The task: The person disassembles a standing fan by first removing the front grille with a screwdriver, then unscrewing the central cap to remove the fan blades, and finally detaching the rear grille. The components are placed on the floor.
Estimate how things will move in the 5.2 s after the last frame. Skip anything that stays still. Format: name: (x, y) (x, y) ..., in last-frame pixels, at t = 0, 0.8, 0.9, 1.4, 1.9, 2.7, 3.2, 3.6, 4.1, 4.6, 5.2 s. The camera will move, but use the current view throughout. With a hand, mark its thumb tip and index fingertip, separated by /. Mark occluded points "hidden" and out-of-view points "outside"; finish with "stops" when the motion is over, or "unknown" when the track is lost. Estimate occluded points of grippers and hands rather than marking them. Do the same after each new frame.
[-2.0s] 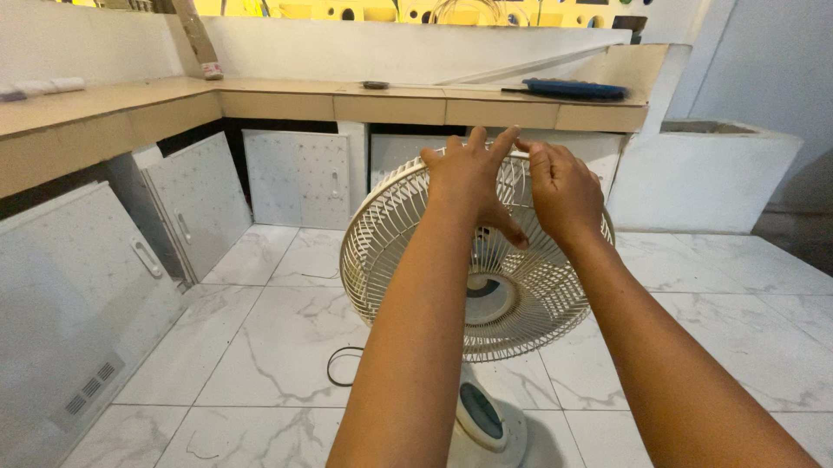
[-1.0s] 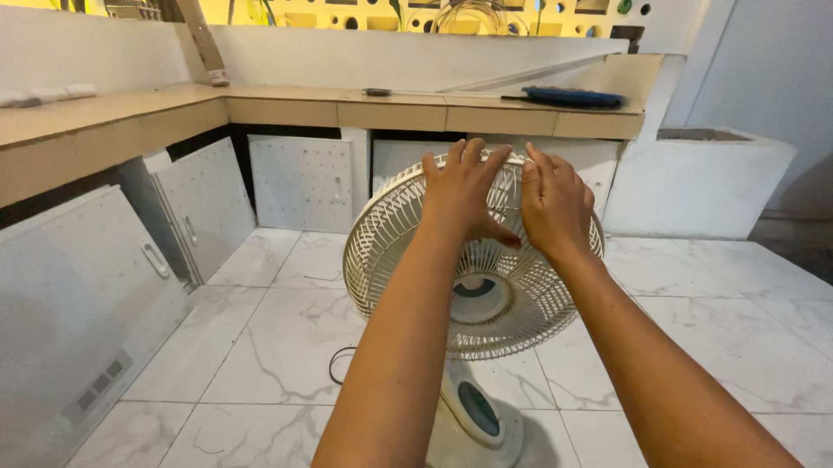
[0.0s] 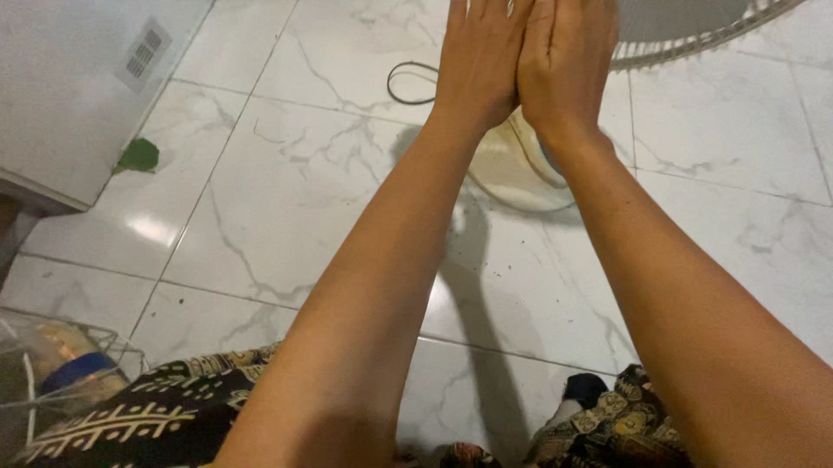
red-handled screwdriver: (453, 216) (435, 211) (437, 208) (435, 189) (420, 51) hidden hidden hidden hidden hidden hidden
round wire front grille: (677, 20) (677, 20) (677, 20) (677, 20) (677, 20) (677, 20) outside outside outside outside outside
cream standing fan body: (521, 162) (521, 162) (521, 162) (521, 162) (521, 162) (521, 162) outside outside (597, 17) outside outside
left hand: (527, 50)/outside (426, 234)/(428, 195) (424, 232)/(427, 196) (427, 227)/(432, 187) (456, 128)/(443, 41) outside outside outside outside outside outside
right hand: (544, 2)/outside (429, 230)/(446, 200) (431, 235)/(449, 205) (434, 224)/(440, 210) (425, 122)/(435, 94) outside outside outside outside outside outside

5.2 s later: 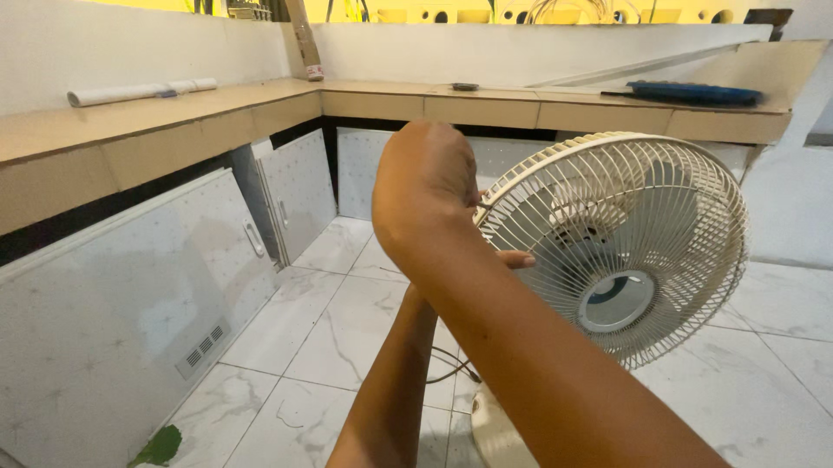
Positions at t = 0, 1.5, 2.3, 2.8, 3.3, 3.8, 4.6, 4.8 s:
red-handled screwdriver: hidden (488, 266) (494, 276) (520, 278) (472, 344) (474, 344) (474, 336) (450, 342)
left hand: (523, 264)/(494, 208) (491, 252)/(484, 202) (482, 235)/(481, 212) (490, 236)/(489, 212) (467, 242)/(478, 244) (464, 242)/(477, 244) (466, 243)/(473, 242) (474, 247)/(475, 244)
right hand: (460, 213)/(455, 182) (477, 286)/(493, 258) (478, 295)/(486, 271) (520, 307)/(521, 289) (468, 368)/(473, 344) (473, 367)/(475, 341) (477, 357)/(475, 336) (431, 363)/(453, 342)

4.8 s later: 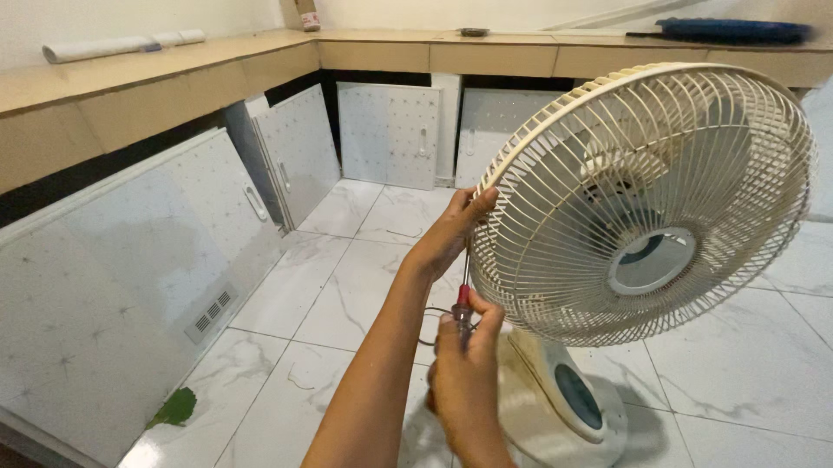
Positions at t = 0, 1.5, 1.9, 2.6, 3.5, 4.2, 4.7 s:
red-handled screwdriver: (463, 298) (498, 352) (503, 335) (477, 345) (483, 344) (462, 339) (494, 356)
left hand: (488, 194)/(488, 193) (460, 230)/(497, 228) (458, 227)/(494, 230) (458, 229)/(501, 235) (456, 224)/(500, 230) (455, 227)/(498, 234) (462, 269)/(493, 264)
right hand: (443, 320)/(465, 298) (493, 382)/(503, 353) (505, 365)/(506, 333) (460, 362)/(479, 346) (473, 360)/(483, 342) (416, 373)/(473, 336) (491, 388)/(499, 354)

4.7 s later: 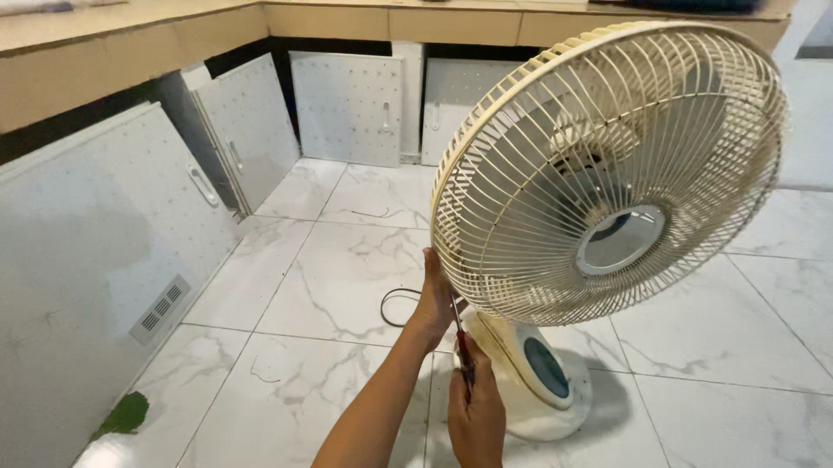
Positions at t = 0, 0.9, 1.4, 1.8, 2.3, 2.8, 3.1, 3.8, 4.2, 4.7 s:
red-handled screwdriver: (462, 341) (539, 362) (541, 350) (532, 350) (519, 352) (563, 350) (579, 347) (679, 343) (671, 334) (664, 324)
round wire front grille: (614, 195) (582, 194) (582, 194) (583, 193) (578, 195) (568, 197) (567, 194) (561, 193) (559, 194) (566, 192)
cream standing fan body: (566, 254) (557, 259) (559, 261) (558, 259) (553, 257) (550, 263) (549, 259) (550, 257) (556, 255) (569, 253)
left hand: (425, 251)/(458, 244) (430, 282)/(475, 276) (431, 282)/(475, 277) (434, 279)/(476, 280) (428, 281)/(478, 276) (436, 296)/(483, 285) (472, 314)/(523, 306) (659, 369)/(651, 331) (611, 342)/(655, 301) (598, 296)/(665, 267)
right hand: (460, 374)/(467, 338) (533, 385)/(545, 355) (546, 380)/(548, 349) (524, 371)/(534, 344) (505, 376)/(520, 347) (575, 375)/(560, 341) (591, 370)/(570, 339) (697, 358)/(681, 365) (681, 347)/(670, 360) (665, 333)/(659, 337)

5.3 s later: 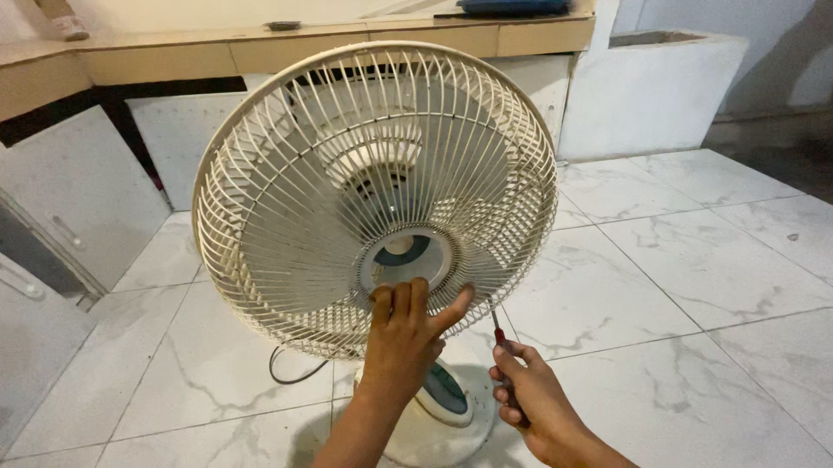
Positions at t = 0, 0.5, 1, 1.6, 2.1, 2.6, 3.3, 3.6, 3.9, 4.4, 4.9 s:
red-handled screwdriver: (500, 337) (498, 332) (517, 337) (605, 280) (584, 235) (581, 218) (632, 210) (616, 144) (531, 119) (490, 77) (511, 126)
round wire front grille: (387, 218) (387, 220) (380, 220) (380, 225) (375, 221) (371, 219) (380, 230) (387, 229) (387, 233) (414, 244) (400, 243)
left hand: (434, 337)/(469, 285) (428, 319)/(470, 281) (437, 342)/(462, 288) (455, 315)/(480, 278) (511, 238)/(543, 128) (494, 228)/(539, 134) (456, 232)/(468, 59) (459, 230)/(453, 55) (460, 227)/(423, 57) (469, 245)/(462, 96) (407, 227)/(328, 79)
right hand: (498, 351)/(497, 351) (501, 344)/(498, 344) (519, 352)/(516, 336) (610, 297)/(603, 285) (580, 252)/(589, 232) (587, 239)/(589, 216) (654, 232)/(650, 205) (631, 188)/(640, 143) (537, 157)/(541, 113) (500, 116)/(500, 76) (470, 198)/(526, 134)

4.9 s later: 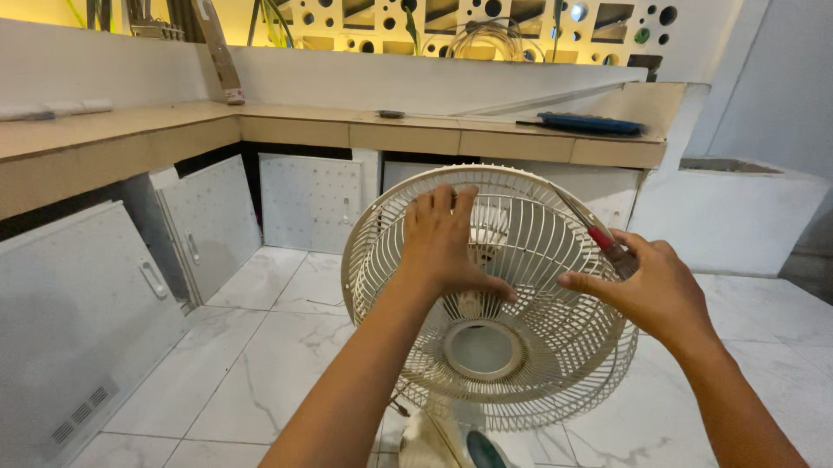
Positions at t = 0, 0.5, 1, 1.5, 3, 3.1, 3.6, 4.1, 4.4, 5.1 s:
red-handled screwdriver: (599, 237) (595, 262) (521, 265) (450, 345) outside outside outside outside outside hidden
round wire front grille: (488, 312) (471, 333) (378, 338) (197, 420) outside outside outside outside outside outside
left hand: (510, 301)/(469, 189) (485, 302)/(440, 206) (251, 187)/(173, 202) (31, 306)/(43, 309) outside outside outside outside outside (322, 457)/(308, 411)
right hand: (560, 287)/(609, 243) (568, 313)/(594, 280) (455, 337)/(509, 273) (399, 397)/(414, 367) outside outside outside outside outside (323, 467)/(327, 412)

